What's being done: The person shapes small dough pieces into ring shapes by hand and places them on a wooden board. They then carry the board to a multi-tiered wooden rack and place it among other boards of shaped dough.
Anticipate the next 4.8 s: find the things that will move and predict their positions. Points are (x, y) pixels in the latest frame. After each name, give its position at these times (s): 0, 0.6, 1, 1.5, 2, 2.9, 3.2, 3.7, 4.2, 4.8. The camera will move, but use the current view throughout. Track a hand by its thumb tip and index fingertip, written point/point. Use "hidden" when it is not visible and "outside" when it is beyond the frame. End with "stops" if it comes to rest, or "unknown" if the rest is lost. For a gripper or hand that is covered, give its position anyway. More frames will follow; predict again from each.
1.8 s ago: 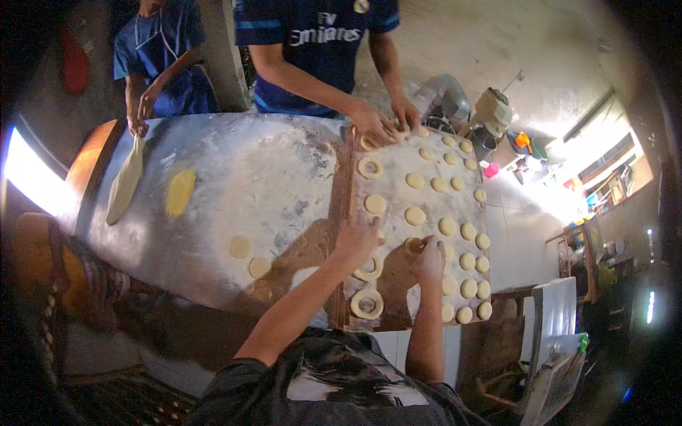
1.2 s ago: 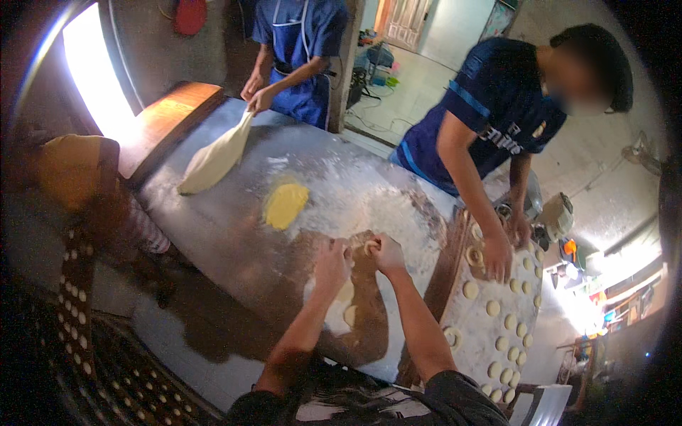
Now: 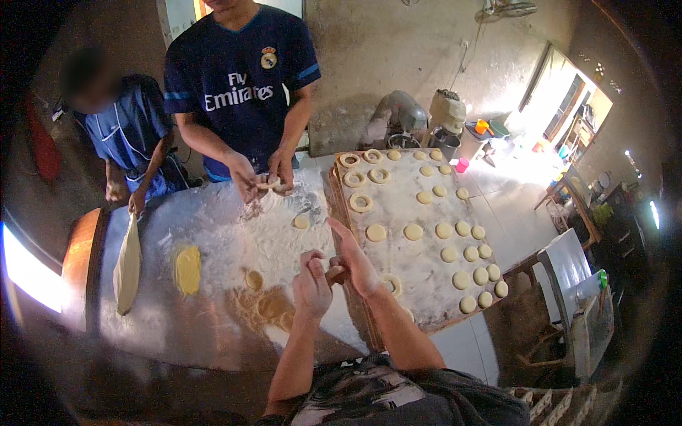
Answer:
dough piece shaped into a ring: (335, 273) (431, 266) (416, 259) (377, 241) (375, 254) stops
dough piece shaped into a ring: hidden hidden hidden hidden (407, 227) (278, 246) (274, 240) (309, 266) (418, 295) (463, 307)
left hand: (311, 258)/(316, 255) (396, 252)/(398, 249) (394, 239)/(390, 237) (367, 258)/(348, 236) (379, 224)/(374, 211) (282, 256)/(276, 250) (271, 249)/(264, 236) (285, 247)/(291, 246) (389, 281)/(389, 283) (450, 283)/(440, 277)
right hand: (344, 235)/(328, 226) (433, 240)/(413, 225) (404, 234)/(389, 225) (372, 249)/(384, 224) (401, 226)/(411, 216) (291, 250)/(292, 239) (276, 246)/(277, 218) (313, 235)/(304, 220) (442, 263)/(410, 247) (479, 278)/(454, 257)

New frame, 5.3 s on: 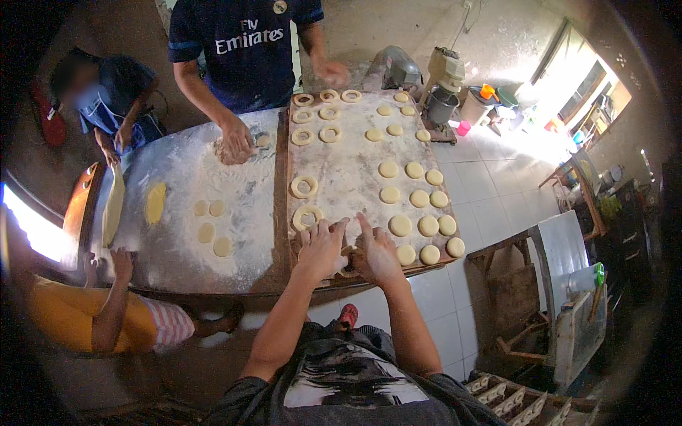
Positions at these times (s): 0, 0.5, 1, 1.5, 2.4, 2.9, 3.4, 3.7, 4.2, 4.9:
dough piece shaped into a ring: hidden (430, 256) (370, 227) (266, 212) (272, 217) (254, 208) (261, 209) (320, 227) (354, 216) (338, 215)
round dough piece: hidden hidden (322, 196) (206, 209) (238, 232) stops
left hand: (342, 259)/(342, 219) (386, 226)/(380, 207) (325, 197)/(320, 188) (193, 203)/(193, 201) (220, 207)/(221, 203) (236, 210)/(235, 196) (248, 197)/(249, 187) (287, 202)/(299, 207) (335, 192)/(339, 190) (334, 194)/(311, 170)
right hand: (361, 254)/(368, 213) (411, 256)/(424, 247) (365, 228)/(371, 214) (253, 215)/(261, 209) (265, 214)/(272, 211) (259, 191)/(263, 167) (261, 196)/(268, 175) (309, 202)/(312, 180) (369, 187)/(349, 167) (350, 199)/(373, 171)

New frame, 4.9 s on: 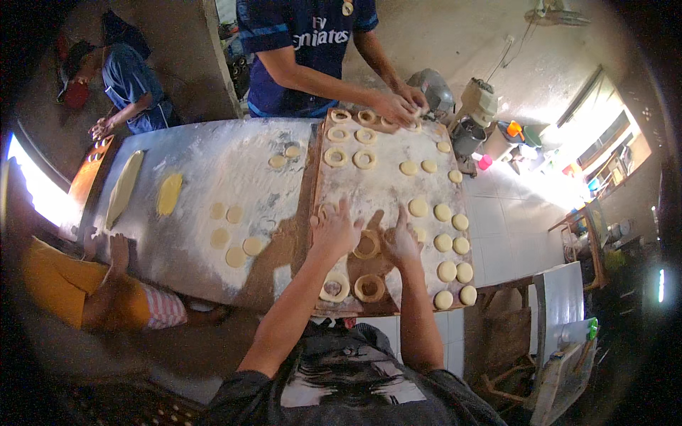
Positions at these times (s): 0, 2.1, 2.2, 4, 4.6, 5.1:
dough piece shaped into a ring: hidden (270, 238) (275, 237) (363, 215) stops
dough piece shaped into a ring: hidden hidden hidden (429, 238) (253, 184) (196, 183)
round dough piece: hidden hidden hidden (420, 211) (330, 222) (249, 232)
left hand: (360, 225)/(340, 195) (256, 222)/(256, 212) (260, 219)/(260, 212) (427, 213)/(425, 196) (276, 230)/(277, 219) (228, 200)/(226, 193)
right hand: (375, 232)/(402, 206) (264, 215)/(267, 203) (266, 212)/(268, 199) (422, 243)/(431, 242) (279, 191)/(279, 182) (232, 190)/(241, 162)

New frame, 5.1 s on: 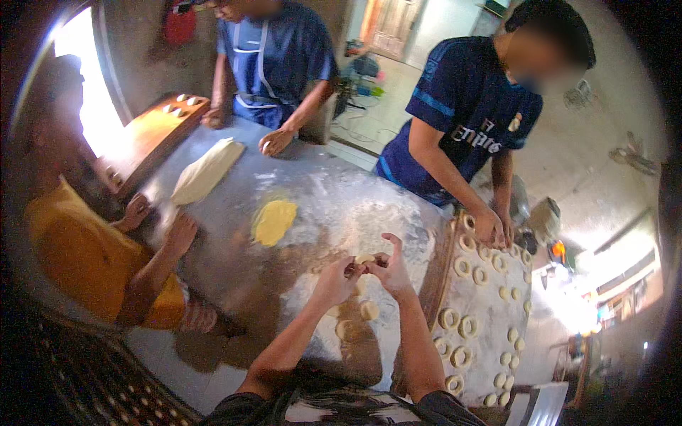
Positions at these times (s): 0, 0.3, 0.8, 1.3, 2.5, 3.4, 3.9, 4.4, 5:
dough piece shaped into a ring: (364, 261) (376, 271) (400, 305) (475, 365) (473, 382) (475, 389) stops
dough piece shaped into a ring: hidden hidden hidden hidden hidden (360, 310) (366, 303) (396, 324) (481, 363)
left hand: (361, 272)/(358, 261) (370, 276)/(373, 261) (385, 293)/(385, 284) (457, 342)/(459, 340) (466, 381)/(480, 360) (357, 315)/(351, 307) (365, 296)/(354, 274) (383, 309)/(388, 307) (479, 348)/(479, 343)
right hand: (367, 262)/(384, 235) (377, 262)/(401, 237) (416, 299)/(415, 273) (485, 353)/(483, 333) (471, 382)/(496, 365) (363, 312)/(369, 299) (372, 302)/(379, 275) (417, 320)/(415, 289) (489, 349)/(492, 330)

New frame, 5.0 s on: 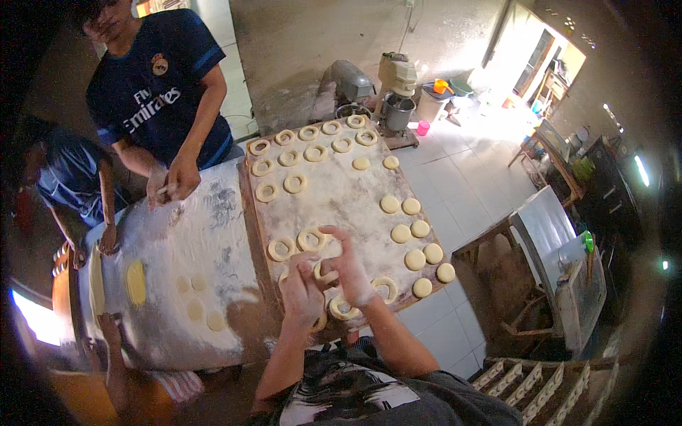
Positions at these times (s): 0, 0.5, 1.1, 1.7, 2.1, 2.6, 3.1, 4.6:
dough piece shaped into a ring: (325, 275) (365, 254) stops
dough piece shaped into a ring: hidden hidden hidden (229, 321) (208, 309) (201, 300) (296, 271) (344, 229)
left hand: (308, 262)/(311, 255) (353, 229)/(338, 220) (352, 257)/(345, 232) (219, 335)/(215, 332) (193, 316)/(185, 305) (176, 295)/(177, 286) (270, 254)/(272, 251) (392, 206)/(389, 201)
right hand: (320, 255)/(321, 229) (365, 222)/(382, 206) (364, 255)/(377, 213) (225, 321)/(225, 310) (196, 298)/(191, 280) (193, 285)/(193, 274) (308, 237)/(287, 222) (405, 233)/(409, 223)

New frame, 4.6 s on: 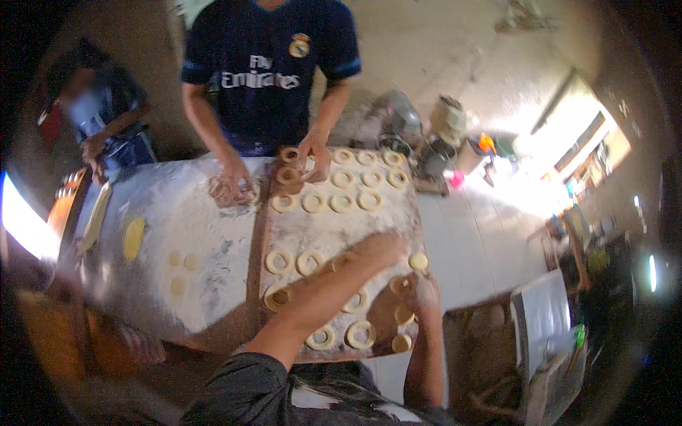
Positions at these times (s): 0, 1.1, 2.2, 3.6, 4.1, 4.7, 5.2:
dough piece shaped into a ring: (401, 284) (173, 243) (171, 297) (388, 296) stops
round dough piece: hidden hidden hidden hidden hidden (436, 308) (216, 273)
round dough piece: hidden hidden hidden (397, 340) (397, 340) (399, 336) (199, 287)
left hand: (399, 251)/(398, 245) (184, 253)/(183, 249) (173, 285)/(184, 280) (393, 260)/(378, 246) (380, 289)/(379, 262) (416, 320)/(420, 309) (200, 286)/(198, 280)
right hand: (402, 282)/(410, 273) (189, 243)/(189, 232) (198, 285)/(207, 254) (403, 263)/(415, 251) (402, 293)/(418, 269) (438, 311)/(444, 306) (216, 266)/(215, 257)

